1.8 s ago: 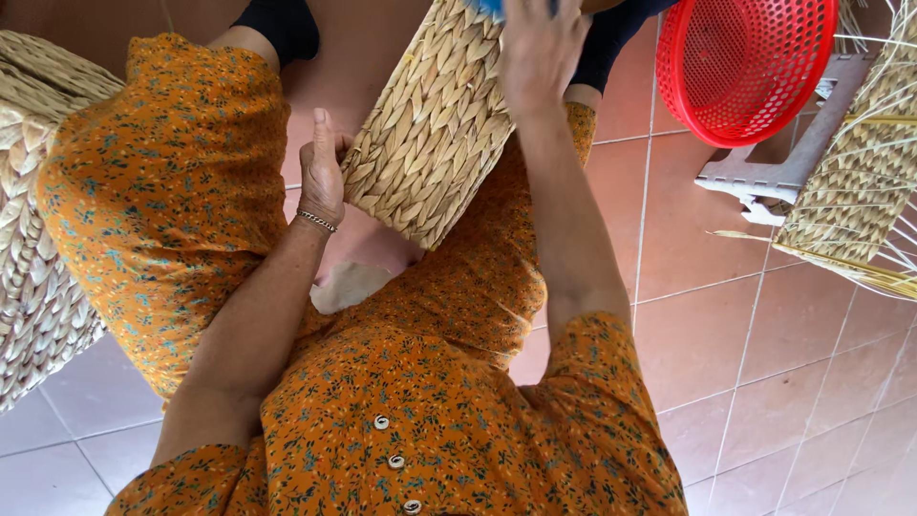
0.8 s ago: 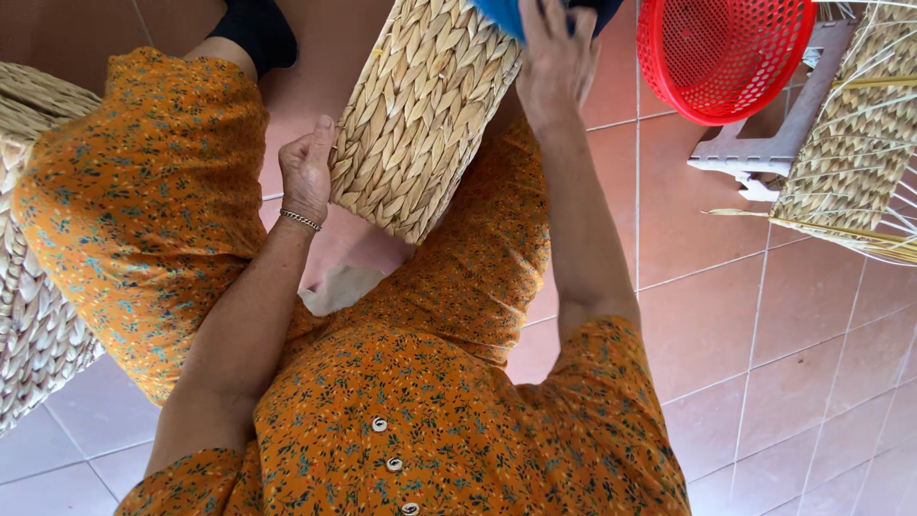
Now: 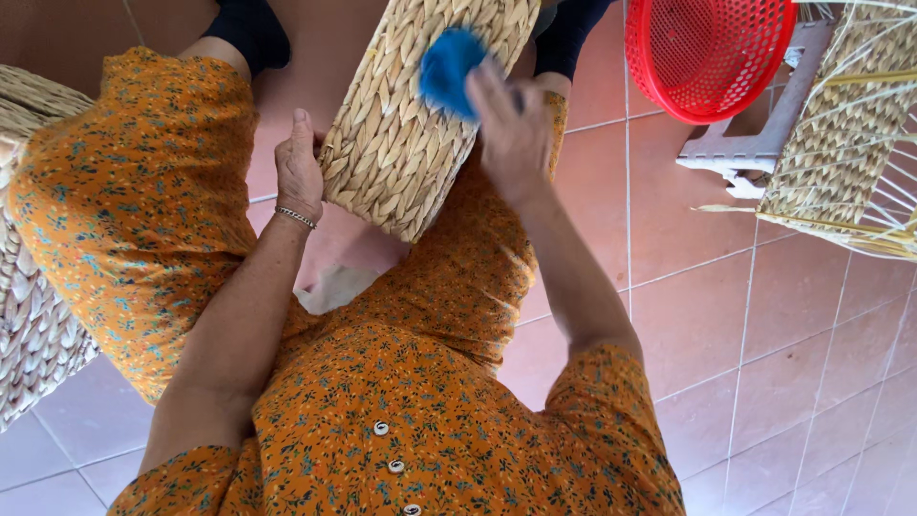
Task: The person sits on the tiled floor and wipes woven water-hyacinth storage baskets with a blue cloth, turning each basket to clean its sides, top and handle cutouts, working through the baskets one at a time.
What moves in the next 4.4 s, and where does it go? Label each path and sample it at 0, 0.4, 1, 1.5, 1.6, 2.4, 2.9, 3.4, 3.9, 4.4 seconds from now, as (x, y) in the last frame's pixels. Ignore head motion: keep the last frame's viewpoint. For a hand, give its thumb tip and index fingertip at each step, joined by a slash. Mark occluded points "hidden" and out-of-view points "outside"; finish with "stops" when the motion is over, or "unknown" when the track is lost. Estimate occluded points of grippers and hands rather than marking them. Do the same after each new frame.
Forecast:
woven water-hyacinth basket with handle cutouts: (423, 100) (415, 104) (431, 83) (415, 103) (416, 101) (418, 99) (434, 79) (419, 100) (425, 94) (419, 100)
blue cloth: (454, 72) (428, 1) (388, 203) (461, 47) (438, 93) (375, 126) (332, 148) (474, 57) (392, 183) (463, 32)
left hand: (296, 106)/(336, 139) (286, 103)/(336, 134) (310, 108)/(333, 126) (287, 106)/(324, 129) (283, 104)/(323, 126) (286, 103)/(330, 129) (256, 103)/(314, 112) (294, 97)/(336, 124) (296, 100)/(331, 125) (306, 102)/(335, 130)
right hand: (492, 99)/(460, 70) outside (430, 217)/(392, 210) (487, 98)/(471, 45) (452, 135)/(443, 97) unknown

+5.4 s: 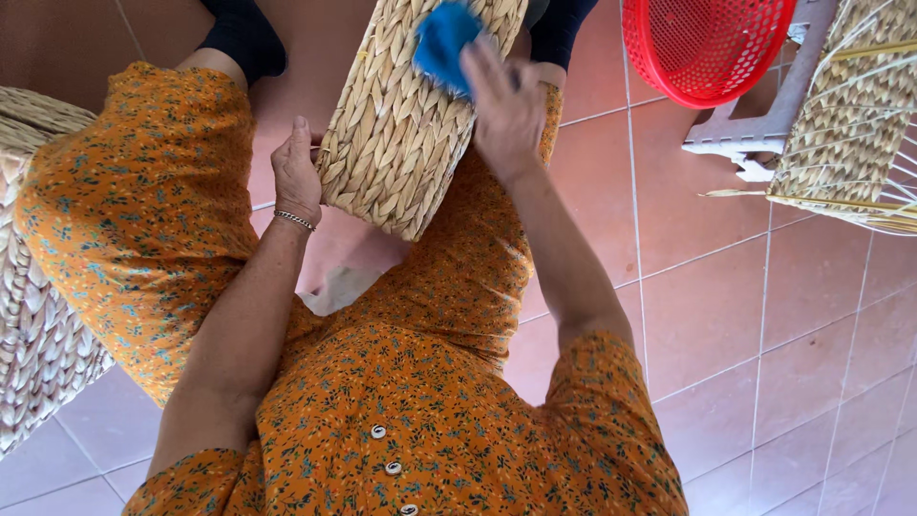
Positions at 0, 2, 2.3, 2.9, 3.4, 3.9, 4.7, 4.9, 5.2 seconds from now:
woven water-hyacinth basket with handle cutouts: (413, 100) (421, 107) (418, 103) (425, 92) (411, 95) (413, 92) (418, 96) (431, 77) (419, 72)
blue cloth: (449, 46) outside outside (425, 137) (495, 26) (455, 103) (492, 116) (505, 133) (477, 189)
left hand: (297, 109)/(331, 133) (306, 112)/(347, 135) (293, 110)/(341, 131) (313, 105)/(337, 127) (296, 101)/(330, 126) (313, 109)/(335, 130) outside (307, 11)/(344, 35) (287, 82)/(340, 76)
right hand: (484, 73)/(456, 34) outside outside (473, 159)/(429, 143) (479, 59)/(500, 2) (453, 143)/(475, 102) (488, 117)/(502, 90) (494, 150)/(514, 120) (473, 200)/(488, 169)

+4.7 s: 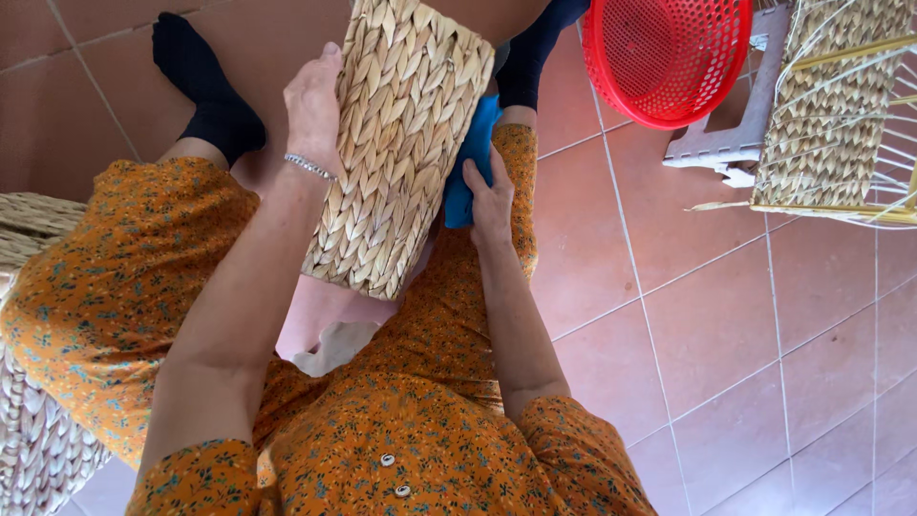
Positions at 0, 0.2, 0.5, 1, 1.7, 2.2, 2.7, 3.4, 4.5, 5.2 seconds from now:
woven water-hyacinth basket with handle cutouts: (397, 148) (407, 130) (394, 128) (408, 146) (410, 163) (416, 152) (409, 157) (402, 153) (413, 158) (417, 139)
blue cloth: (471, 158) (485, 173) (464, 229) (387, 198) (417, 58) (402, 234) (448, 95) (478, 71) (395, 42) (364, 252)
left hand: (331, 42)/(349, 54) (282, 87)/(320, 103) (268, 156)/(318, 142) (299, 183)/(322, 214) (305, 199)/(332, 234) (297, 196)/(339, 196) (305, 194)/(327, 217) (293, 187)/(313, 217) (294, 188)/(344, 190) (285, 184)/(349, 186)
right hand: (467, 159)/(478, 131) (475, 191)/(492, 160) (461, 240)/(472, 208) (432, 249)/(417, 216) (449, 94)/(431, 37) (451, 264)/(422, 236) (481, 148)/(466, 93) (496, 102)/(500, 42) (433, 60)/(400, 9) (414, 272)/(372, 256)

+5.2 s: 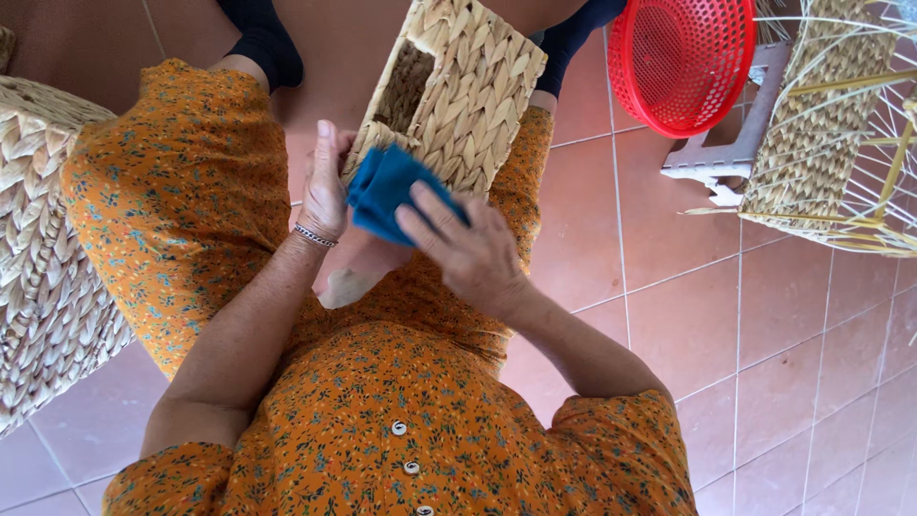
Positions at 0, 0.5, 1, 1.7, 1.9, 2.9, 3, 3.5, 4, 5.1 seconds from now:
woven water-hyacinth basket with handle cutouts: (447, 103) (434, 122) (445, 106) (420, 111) (415, 111) (295, 106) (295, 111) (316, 91) (350, 113) (361, 104)
blue cloth: (393, 193) (460, 20) (422, 207) (471, 141) (445, 205) (387, 100) (414, 123) (450, 140) (463, 95) (240, 126)
left hand: (316, 123)/(371, 141) (345, 141)/(360, 156) (347, 134)/(361, 140) (335, 131)/(351, 137) (326, 131)/(345, 137) (171, 68)/(163, 61) (171, 66)/(161, 60) (184, 50)/(183, 53) (219, 106)/(241, 112) (233, 108)/(243, 93)
right hand: (435, 223)/(402, 196) (492, 51)/outside (464, 240)/(438, 209) (472, 195)/(486, 149) (447, 250)/(462, 212) (381, 139)/(410, 107) (403, 139)/(429, 115) (458, 120)/(471, 112) (445, 120)/(469, 95) (288, 182)/(287, 134)

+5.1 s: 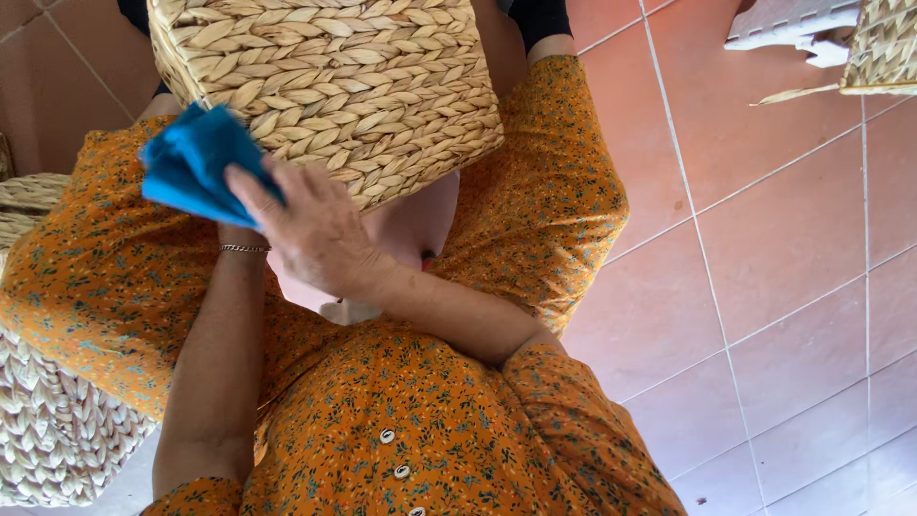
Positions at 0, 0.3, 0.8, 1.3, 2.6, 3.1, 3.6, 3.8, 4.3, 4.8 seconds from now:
woven water-hyacinth basket with handle cutouts: (337, 83) (338, 110) (345, 108) (342, 107) (353, 89) (362, 95) (363, 97) (355, 87) (401, 120) (410, 124)
blue cloth: (205, 165) (377, 89) (381, 101) hidden (485, 95) (344, 31) (528, 58) (534, 57) (566, 43) (354, 214)
left hand: (209, 136)/(220, 112) (206, 126)/(235, 105) (214, 125)/(229, 110) (212, 132)/(234, 112) (230, 117)/(230, 116) (226, 124)/(238, 116) (215, 123)/(246, 122) (183, 134)/(217, 108) (279, 151)/(288, 157) (263, 153)/(267, 181)
right hand: (276, 203)/(250, 158) (396, 137)/(402, 95) (392, 149)/(402, 107) unknown

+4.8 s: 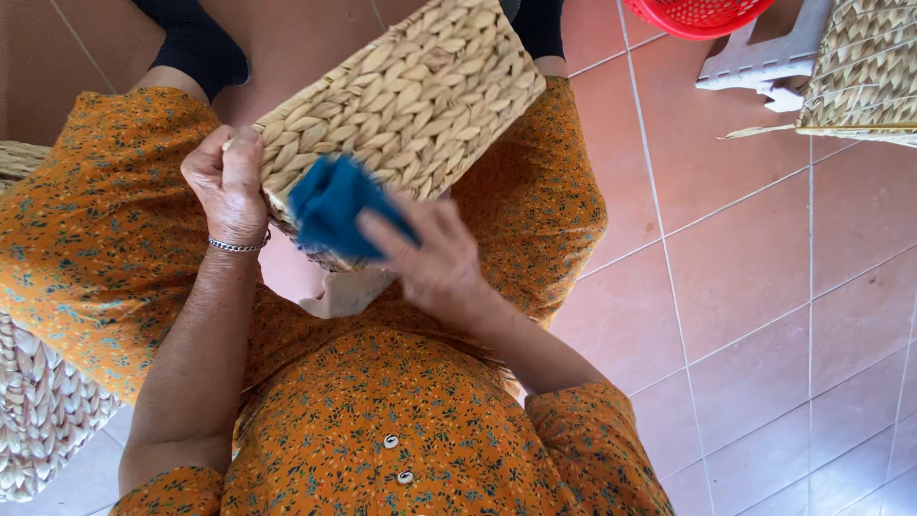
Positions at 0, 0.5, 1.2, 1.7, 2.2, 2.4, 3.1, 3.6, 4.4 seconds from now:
woven water-hyacinth basket with handle cutouts: (401, 126) (401, 138) (402, 148) (395, 147) (396, 138) (402, 124) (386, 104) (401, 67) (396, 52)
blue cloth: (341, 208) (539, 44) (315, 172) (391, 65) (509, 5) (545, 33) (424, 40) (402, 86) outside
left hand: (250, 141)/(251, 170) (275, 166)/(290, 169) (252, 179)/(268, 209) (270, 166)/(283, 186) (281, 145)/(287, 172) (293, 88)/(290, 120) outside (322, 98)/(356, 127) (331, 39)/(358, 65)
right hand: (395, 240)/(377, 207) (540, 81)/(557, 43) (378, 195)/(351, 164) (412, 120)/(403, 74) (507, 65)/(513, 24) (533, 66)/(554, 24) (457, 127)/(438, 62) (449, 147)/(417, 105) outside

